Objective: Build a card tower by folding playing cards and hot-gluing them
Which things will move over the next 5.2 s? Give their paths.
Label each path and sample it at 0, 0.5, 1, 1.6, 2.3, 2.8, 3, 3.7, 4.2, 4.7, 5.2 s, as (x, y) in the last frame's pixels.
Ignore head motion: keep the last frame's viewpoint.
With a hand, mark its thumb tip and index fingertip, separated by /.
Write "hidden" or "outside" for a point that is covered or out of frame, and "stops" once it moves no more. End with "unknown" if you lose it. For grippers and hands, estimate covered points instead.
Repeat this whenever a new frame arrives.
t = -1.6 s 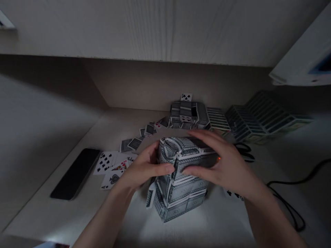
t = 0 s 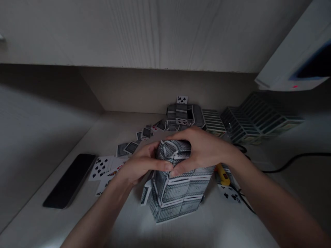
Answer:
box-shaped playing card tower: (180, 182) (181, 184) (183, 182) (183, 175) (184, 169) stops
left hand: (172, 170)/(178, 148) (175, 172)/(178, 151) (181, 168)/(180, 151) (186, 165)/(188, 147) (190, 157)/(192, 141) (191, 155)/(189, 142) (193, 155)/(190, 141) (194, 157)/(191, 141) (186, 161)/(190, 142) (188, 160)/(191, 140) (189, 161)/(190, 140)
right hand: (172, 178)/(162, 156) (173, 181)/(162, 158) (177, 178)/(168, 158) (182, 174)/(172, 152) (188, 166)/(174, 139) (186, 167)/(177, 137) (186, 166)/(177, 137) (188, 170)/(176, 135) stops

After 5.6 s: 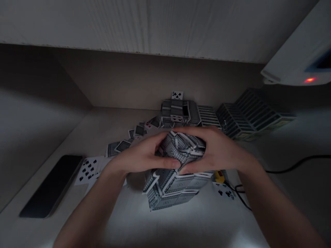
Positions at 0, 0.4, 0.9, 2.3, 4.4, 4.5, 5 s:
box-shaped playing card tower: (178, 173) (178, 173) (176, 174) (178, 173) (155, 168) (157, 168) (159, 169)
yellow hot glue gun: (219, 176) (219, 176) (219, 176) (219, 176) (216, 149) (218, 144) (206, 135)
left hand: (181, 168)/(186, 139) (183, 172)/(187, 138) (178, 174)/(183, 142) (181, 152)/(186, 136) (139, 145)/(153, 131) (145, 143)/(155, 129) (157, 135)/(158, 125)
right hand: (181, 173)/(171, 134) (180, 173)/(169, 135) (177, 176)/(164, 134) (179, 156)/(164, 133) (211, 154)/(224, 149) (211, 150)/(227, 139) (202, 148)/(204, 122)

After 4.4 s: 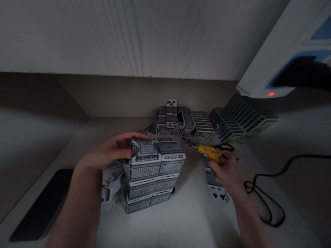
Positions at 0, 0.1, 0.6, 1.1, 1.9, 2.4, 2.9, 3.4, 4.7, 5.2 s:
box-shaped playing card tower: (153, 176) (155, 176) (157, 177) (157, 177) (157, 177) (158, 177) (158, 178) (157, 177) (151, 177) (150, 169)
yellow hot glue gun: (211, 153) (212, 148) (198, 141) (196, 142) (198, 141) (201, 141) (205, 142) (212, 141) (208, 162) (208, 162)
left hand: (137, 155)/(150, 140) (142, 152)/(152, 138) (154, 143)/(155, 134) (155, 145)/(155, 134) (153, 146)/(155, 135) (154, 147)/(157, 136) (154, 148)/(156, 136) (153, 145)/(155, 135) (147, 134)/(148, 136) (143, 145)/(141, 132)
right hand: (207, 158)/(219, 152) (206, 154)/(220, 143) (197, 153)/(196, 129) (197, 153)/(193, 130) (202, 154)/(194, 131) (205, 154)/(198, 131) (209, 154)/(203, 131) (217, 155)/(210, 132) (156, 161)/(153, 144) (157, 150)/(156, 140)

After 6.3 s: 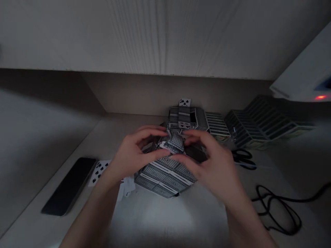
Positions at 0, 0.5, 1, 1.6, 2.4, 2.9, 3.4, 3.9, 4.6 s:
box-shaped playing card tower: (167, 168) (174, 160) (166, 169) (167, 173) (167, 176) (168, 177) (168, 179) (169, 181) (167, 183)
left hand: (170, 152)/(169, 136) (181, 142)/(179, 127) (191, 199)/(187, 146) (196, 199)/(195, 155) (197, 202)/(197, 159) (196, 206)/(195, 160) (199, 208)/(197, 162) (197, 203)/(200, 165) (191, 164)/(195, 169)
right hand: (174, 155)/(182, 134) (185, 145)/(184, 133) (195, 157)/(189, 150) (196, 163)/(192, 154) (195, 166)/(192, 156) (194, 167)/(191, 157) (195, 169)/(195, 158) (196, 174)/(194, 159) (193, 173)/(190, 156)

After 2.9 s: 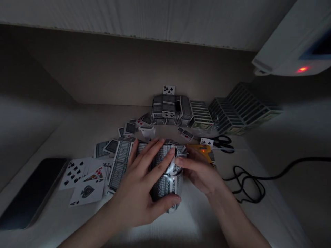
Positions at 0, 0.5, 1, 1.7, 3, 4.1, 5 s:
box-shaped playing card tower: (146, 173) (147, 175) (147, 177) (145, 180) (147, 181) (147, 187) (146, 187)
left hand: (177, 197)/(175, 152) (180, 199)/(177, 154) (178, 195)/(180, 156) (171, 157)/(175, 161) (175, 162)/(176, 151) (170, 169)/(173, 161) (171, 168)/(172, 157)
right hand: (174, 159)/(173, 148) (176, 161)/(177, 149) (176, 166)/(175, 150) (173, 165)/(171, 148) (175, 161)/(172, 149) (170, 174)/(173, 158) (169, 169)/(172, 157)

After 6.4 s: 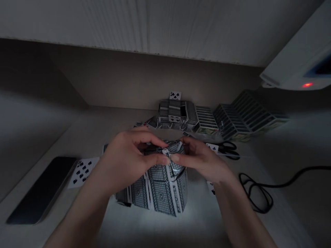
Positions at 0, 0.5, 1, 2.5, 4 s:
box-shaped playing card tower: (151, 177) (151, 175) (151, 175) (155, 172) (156, 173)
right hand: (169, 161)/(171, 151) (169, 155)/(171, 151) (173, 162)/(168, 145) (175, 164)/(170, 140) (176, 165)/(172, 142)

